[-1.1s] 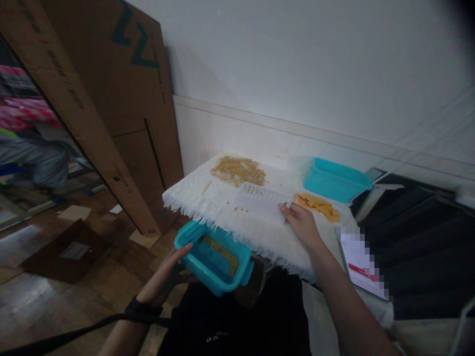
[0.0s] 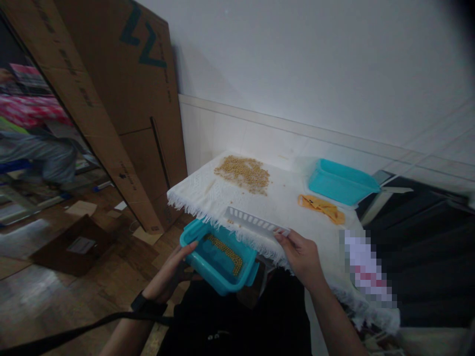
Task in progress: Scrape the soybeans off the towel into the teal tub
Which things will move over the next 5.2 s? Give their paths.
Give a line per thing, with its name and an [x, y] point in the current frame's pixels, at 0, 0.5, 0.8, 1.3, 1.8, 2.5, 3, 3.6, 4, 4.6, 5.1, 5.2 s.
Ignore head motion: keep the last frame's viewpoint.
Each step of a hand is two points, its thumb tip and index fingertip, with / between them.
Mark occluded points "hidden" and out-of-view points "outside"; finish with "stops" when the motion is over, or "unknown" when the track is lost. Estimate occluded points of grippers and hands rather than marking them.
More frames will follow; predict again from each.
white slotted plastic scraper: [256, 225] [270, 203] [277, 192] [277, 194] [277, 194] [269, 193] [260, 199] [254, 206] [252, 211] [250, 209] [251, 219] [274, 189]
right hand: [275, 234]/[268, 234] [288, 215]/[284, 221] [293, 197]/[294, 210] [295, 203]/[297, 216] [295, 202]/[294, 213] [285, 200]/[283, 208] [275, 205]/[274, 212] [271, 210]/[269, 214] [270, 214]/[268, 218] [268, 215]/[266, 221] [277, 220]/[273, 224] [292, 200]/[290, 208]

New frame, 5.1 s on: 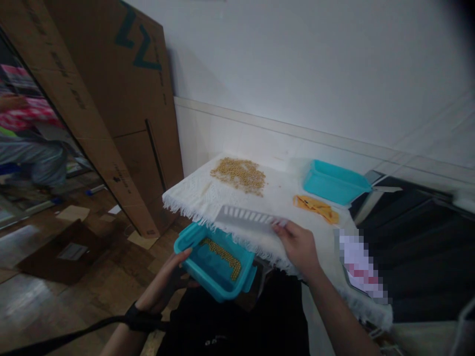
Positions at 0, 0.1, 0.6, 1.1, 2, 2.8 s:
white slotted plastic scraper: [247, 221] [269, 190] [278, 192] [275, 187] [258, 187] [276, 195]
right hand: [272, 221]/[269, 225] [287, 200]/[285, 208] [292, 195]/[296, 209] [290, 191]/[290, 201] [273, 189]/[276, 198] [294, 203]/[292, 212]

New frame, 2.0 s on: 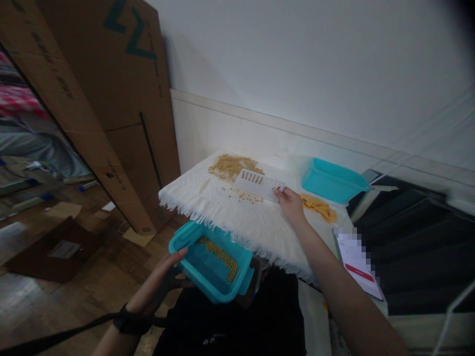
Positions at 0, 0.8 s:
white slotted plastic scraper: [258, 185] [276, 194]
right hand: [273, 188]/[276, 196] [294, 202]/[292, 211]

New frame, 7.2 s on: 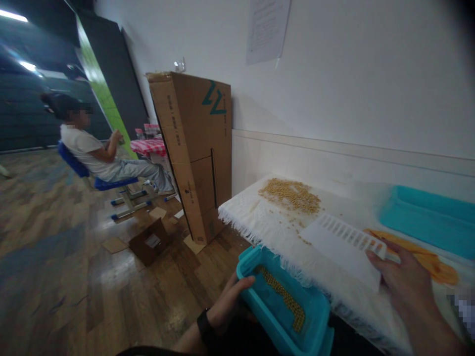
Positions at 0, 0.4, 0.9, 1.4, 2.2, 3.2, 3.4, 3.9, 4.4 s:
teal tub with clip handles: [285, 302] [280, 298] [280, 296] [278, 296] [275, 294] [272, 291] [268, 286] [262, 281] [263, 282]
white slotted plastic scraper: [344, 248] [340, 246] [335, 241] [327, 243] [334, 234] [328, 234] [322, 231] [315, 231] [309, 228]
left hand: [254, 276]/[255, 268] [253, 273]/[254, 265] [253, 271]/[254, 263] [253, 270]/[254, 264] [251, 267]/[251, 264] [251, 264]/[250, 261] [246, 262]/[248, 259] [243, 258]/[242, 254] [243, 259]/[243, 255]
right hand: [364, 251]/[377, 241] [364, 251]/[376, 239] [359, 247]/[370, 234] [350, 248]/[360, 237] [356, 243]/[372, 234] [349, 240]/[362, 231] [343, 236]/[355, 227] [334, 234]/[343, 224] [327, 232]/[339, 223]

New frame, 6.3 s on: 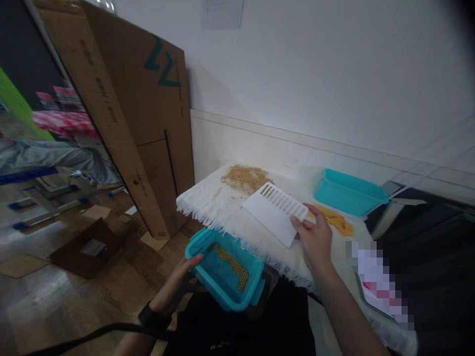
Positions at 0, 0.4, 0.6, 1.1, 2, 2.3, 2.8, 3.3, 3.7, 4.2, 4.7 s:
teal tub with clip handles: [225, 269] [225, 269] [225, 269] [223, 269] [224, 271] [223, 271] [224, 271] [219, 267] [216, 263] stops
white slotted plastic scraper: [274, 213] [272, 220] [285, 209] [262, 194] [255, 194] [257, 195] [253, 195] [251, 192] [246, 188] [247, 197] [259, 199]
right hand: [288, 216]/[301, 206] [288, 219]/[296, 209] [297, 210]/[309, 201] [273, 198]/[282, 188] [267, 198]/[276, 188] [267, 198]/[276, 187] [264, 198]/[272, 187] [261, 192]/[266, 193] [261, 189]/[260, 187] [263, 197]/[260, 198] [274, 201]/[275, 206]

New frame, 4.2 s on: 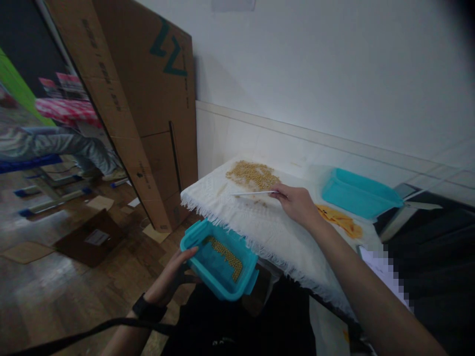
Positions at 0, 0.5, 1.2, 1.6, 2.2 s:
white slotted plastic scraper: [254, 194] [266, 197] [259, 196] [251, 199] [248, 213]
right hand: [271, 195]/[267, 196] [283, 199]/[283, 205] [273, 206]/[272, 207] [266, 207]/[265, 209] [266, 216]/[263, 217]

